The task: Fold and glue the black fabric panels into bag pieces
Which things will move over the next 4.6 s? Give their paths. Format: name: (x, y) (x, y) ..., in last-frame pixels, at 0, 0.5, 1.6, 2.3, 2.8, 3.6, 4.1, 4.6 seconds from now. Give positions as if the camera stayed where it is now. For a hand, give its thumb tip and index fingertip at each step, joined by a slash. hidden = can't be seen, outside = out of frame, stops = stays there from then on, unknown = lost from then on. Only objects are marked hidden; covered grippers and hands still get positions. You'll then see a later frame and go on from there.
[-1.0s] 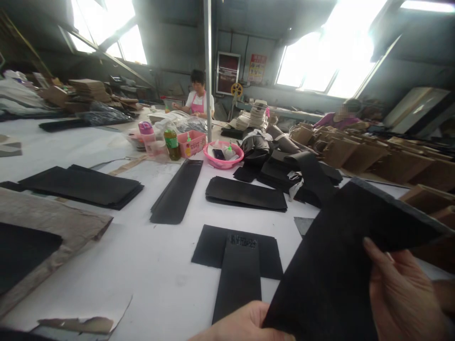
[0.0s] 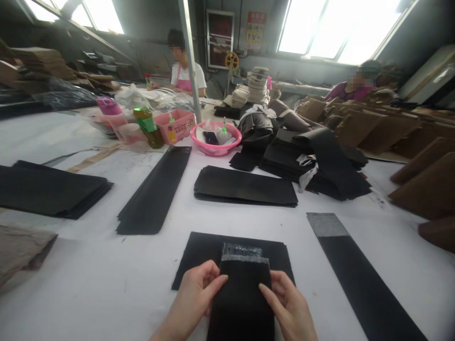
black fabric strip with grey edge: (242, 303) (242, 295) (240, 290) (241, 293) (241, 293) (241, 293) (242, 302) (240, 310)
left hand: (227, 271)/(218, 285) (227, 260)/(221, 278) (223, 256)/(216, 274) (225, 258)/(218, 275) (225, 258)/(218, 274) (223, 257)/(217, 272) (218, 261)/(223, 257) (229, 268)/(241, 256)
right hand: (264, 281)/(262, 279) (264, 267)/(266, 282) (260, 265)/(265, 279) (262, 264)/(266, 281) (261, 264)/(265, 281) (261, 263)/(266, 278) (263, 263)/(269, 276) (256, 263)/(251, 267)

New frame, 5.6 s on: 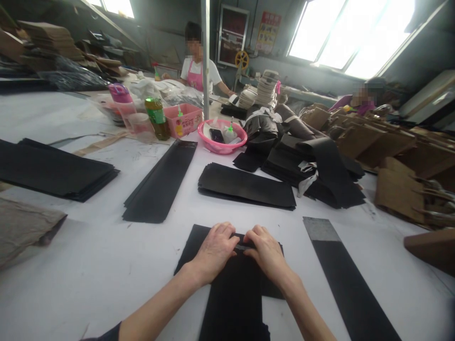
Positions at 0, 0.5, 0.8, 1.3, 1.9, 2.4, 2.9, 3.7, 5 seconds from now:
left hand: (233, 253)/(240, 241) (237, 249)/(239, 248) (238, 249)/(240, 249) (237, 249)/(239, 248) (237, 251)/(243, 247) (236, 252)/(246, 247) (236, 251)/(250, 246) (239, 253)/(252, 249) (225, 246)/(228, 247)
right hand: (250, 248)/(247, 244) (248, 252)/(245, 250) (247, 251)/(243, 249) (246, 250)/(243, 252) (249, 250)/(248, 254) (254, 249)/(253, 253) (259, 253)/(258, 254) (264, 255)/(258, 256) (247, 255)/(237, 244)

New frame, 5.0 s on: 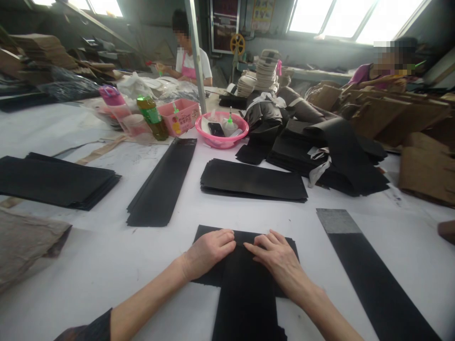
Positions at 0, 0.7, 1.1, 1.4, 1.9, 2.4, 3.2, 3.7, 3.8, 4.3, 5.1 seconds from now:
black fabric strip with grey edge: (247, 294) (246, 292) (247, 293) (246, 292) (247, 295) (249, 292) (248, 302) (247, 310) (247, 315) outside outside
left hand: (232, 247)/(235, 248) (230, 248)/(236, 247) (230, 248)/(240, 244) (230, 249)/(241, 244) (229, 249)/(242, 241) (225, 251)/(236, 244) (223, 252)/(236, 245) (239, 251)/(244, 246) (245, 252)/(248, 254) (253, 274)/(254, 283) (287, 309)/(291, 322)
right hand: (256, 255)/(245, 244) (261, 252)/(243, 244) (259, 252)/(243, 246) (258, 252)/(243, 244) (259, 253)/(243, 244) (260, 255)/(245, 245) (260, 252)/(260, 247) (253, 254)/(255, 253) (256, 256)/(258, 256) (287, 281)/(275, 286) (320, 324)/(300, 323)

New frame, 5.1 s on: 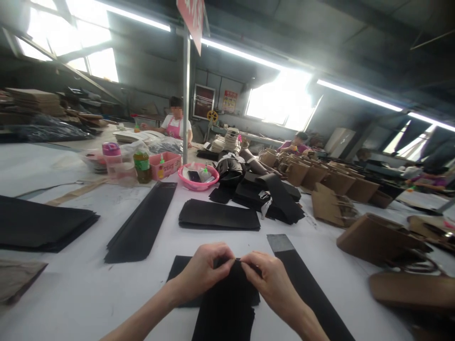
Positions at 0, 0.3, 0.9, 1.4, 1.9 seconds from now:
black fabric strip with grey edge: (226, 305) (241, 301) (238, 318) stops
left hand: (231, 261)/(233, 267) (216, 254)/(218, 261) (253, 269)/(256, 273) (245, 271)/(247, 275) (250, 265)/(253, 268)
right hand: (242, 261)/(237, 269) (265, 265)/(260, 273) (260, 271)/(259, 280) (268, 278)/(264, 286) (264, 269)/(266, 283)

